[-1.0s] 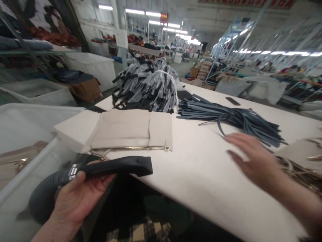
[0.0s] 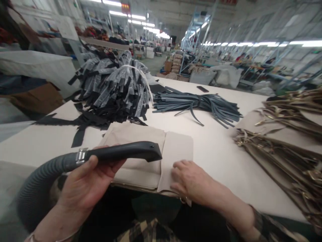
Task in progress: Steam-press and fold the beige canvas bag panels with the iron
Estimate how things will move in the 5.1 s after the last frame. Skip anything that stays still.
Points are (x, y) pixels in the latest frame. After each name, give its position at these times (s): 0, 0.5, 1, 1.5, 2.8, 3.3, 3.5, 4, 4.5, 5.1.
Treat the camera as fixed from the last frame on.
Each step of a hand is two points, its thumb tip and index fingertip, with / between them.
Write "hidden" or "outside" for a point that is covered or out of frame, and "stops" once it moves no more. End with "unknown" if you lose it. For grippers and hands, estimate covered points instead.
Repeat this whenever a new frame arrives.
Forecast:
black nozzle with gray ribbed hose: (113, 153) (157, 130) (157, 133) (178, 136) (151, 181) (176, 190) (169, 180) (163, 187) (124, 190) (135, 182)
beige canvas bag panel: (143, 163) (143, 147) stops
left hand: (101, 152)/(103, 146) (159, 127)/(153, 127) (154, 131)/(150, 130) (179, 135)/(172, 133) (147, 187)/(146, 173) (177, 197)/(173, 180) (165, 187)/(162, 171) (158, 193)/(157, 179) (110, 190)/(116, 181) (127, 187)/(133, 176)
right hand: (171, 186)/(174, 177) (162, 163)/(163, 150) (161, 163)/(163, 150) (164, 163)/(161, 159) (164, 154)/(162, 146) (165, 153)/(163, 147) (166, 152)/(163, 147) (167, 152)/(165, 147) (177, 157)/(173, 156) (186, 160)/(186, 148)

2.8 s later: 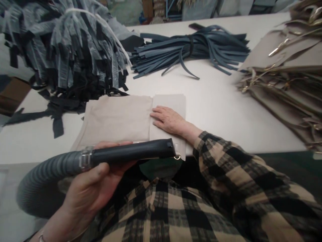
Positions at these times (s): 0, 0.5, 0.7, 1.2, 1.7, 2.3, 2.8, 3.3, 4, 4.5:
black nozzle with gray ribbed hose: (123, 153) (151, 157) (141, 149) (140, 156) (95, 168) (108, 158) (115, 144) (130, 142) (129, 143) (127, 141)
left hand: (111, 162)/(119, 147) (150, 165)/(149, 147) (126, 158)/(131, 140) (129, 165)/(133, 150) (65, 175)/(85, 162) (93, 166)/(106, 153) (105, 150)/(113, 139) (124, 149)/(127, 138) (123, 147)/(127, 138) (119, 146)/(123, 136)
right hand: (154, 123)/(151, 115) (155, 121)/(152, 116) (155, 120)/(152, 116) (157, 119)/(154, 115) (166, 122)/(162, 122) (179, 123)/(178, 110) (186, 123)/(182, 124) (184, 134)/(185, 135) (184, 134)/(185, 134) (186, 131)/(185, 134)

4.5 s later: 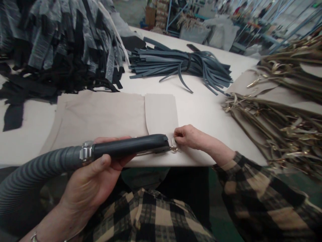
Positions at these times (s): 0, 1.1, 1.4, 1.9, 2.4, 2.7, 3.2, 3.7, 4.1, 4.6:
black nozzle with gray ribbed hose: (121, 147) (124, 142) (147, 139) (141, 135) (36, 138) (66, 144) (66, 142) (65, 151) (72, 149) (72, 153)
left hand: (111, 152)/(115, 140) (115, 146)/(116, 136) (143, 142)/(140, 133) (136, 138)/(131, 129) outside/(19, 132) (36, 148)/(51, 137) (29, 146)/(44, 138) (32, 159)/(55, 147) (44, 158)/(61, 146) (48, 162)/(61, 150)
right hand: (178, 139)/(177, 142) (177, 141)/(172, 141) (183, 141)/(172, 131) (184, 141)/(172, 130) (167, 134)/(165, 135) (158, 136)/(153, 133) (151, 138)/(149, 138) (151, 142)/(150, 141) (151, 142)/(152, 144) (153, 147)/(159, 148)

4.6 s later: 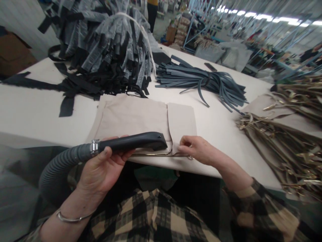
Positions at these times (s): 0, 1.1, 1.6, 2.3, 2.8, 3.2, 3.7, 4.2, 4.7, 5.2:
black nozzle with gray ribbed hose: (123, 143) (149, 137) (147, 139) (158, 99) (160, 100) (138, 97) (108, 136) (127, 148) (120, 149) (76, 138)
beige canvas bag panel: (146, 125) (146, 125) (146, 125) (146, 125) (146, 125) (146, 125) (146, 125) (146, 125) (149, 128) (152, 122)
left hand: (112, 147)/(114, 139) (140, 140)/(139, 134) (141, 142)/(138, 135) (155, 95)/(153, 95) (154, 95)/(152, 95) (125, 90)/(127, 92) (77, 137)/(91, 129) (109, 150)/(117, 142) (100, 151)/(110, 143) (27, 140)/(43, 125)
right hand: (176, 150)/(181, 152) (182, 141)/(183, 142) (171, 111)/(174, 109) (182, 114)/(179, 111) (183, 114)/(180, 111) (185, 113)/(183, 112) (200, 149)/(201, 136) (192, 147)/(192, 136) (198, 158)/(194, 156) (203, 106)/(201, 101)

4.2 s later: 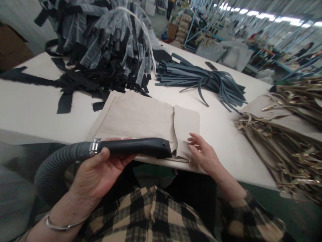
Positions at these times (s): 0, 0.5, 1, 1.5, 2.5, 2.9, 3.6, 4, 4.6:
black nozzle with gray ribbed hose: (126, 146) (119, 147) (74, 135) (53, 129) (120, 145) (133, 145) (132, 101) (141, 98) (139, 110)
beige canvas bag panel: (149, 126) (148, 127) (151, 120) (223, 87) (201, 139) (201, 139) (201, 139) (201, 139) (199, 131)
left hand: (108, 148)/(116, 140) (99, 148)/(108, 141) (23, 136)/(40, 121) outside/(13, 115) (111, 145)/(111, 136) (118, 145)/(120, 137) (127, 96)/(122, 97) (145, 94)/(139, 95) (129, 103)/(131, 102)
right hand: (190, 147)/(191, 136) (196, 158)/(193, 155) (203, 106)/(201, 101) (220, 107)/(205, 78) (171, 146)/(165, 137) (172, 146)/(167, 139) (165, 127)/(167, 117) (165, 127)/(167, 118) (169, 115)/(168, 108)

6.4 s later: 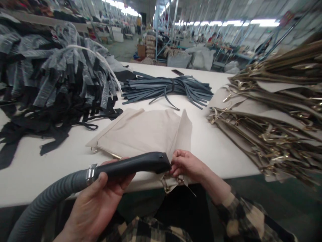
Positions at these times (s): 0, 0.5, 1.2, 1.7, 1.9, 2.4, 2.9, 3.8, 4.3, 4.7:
black nozzle with gray ribbed hose: (123, 167) (124, 165) (154, 118) (145, 115) (126, 112) (153, 117) (158, 116) (178, 124) (152, 146) (175, 150)
beige canvas bag panel: (146, 138) (143, 137) (143, 149) (145, 150) (141, 148) stops
left hand: (109, 168)/(113, 161) (105, 169)/(110, 160) (145, 114)/(144, 115) (133, 110)/(135, 110) (111, 107)/(114, 107) (152, 114)/(146, 114) (157, 114)/(151, 114) (180, 120)/(172, 120) (148, 147)/(142, 140) (177, 153)/(171, 145)
right hand: (171, 160)/(174, 159) (170, 124)/(172, 126) (176, 133)/(173, 135) (174, 134)/(170, 129) (162, 147)/(161, 136) (164, 148)/(161, 148) (164, 147)/(161, 149) (163, 146)/(161, 147) (167, 133)/(164, 132) (175, 146)/(169, 145)

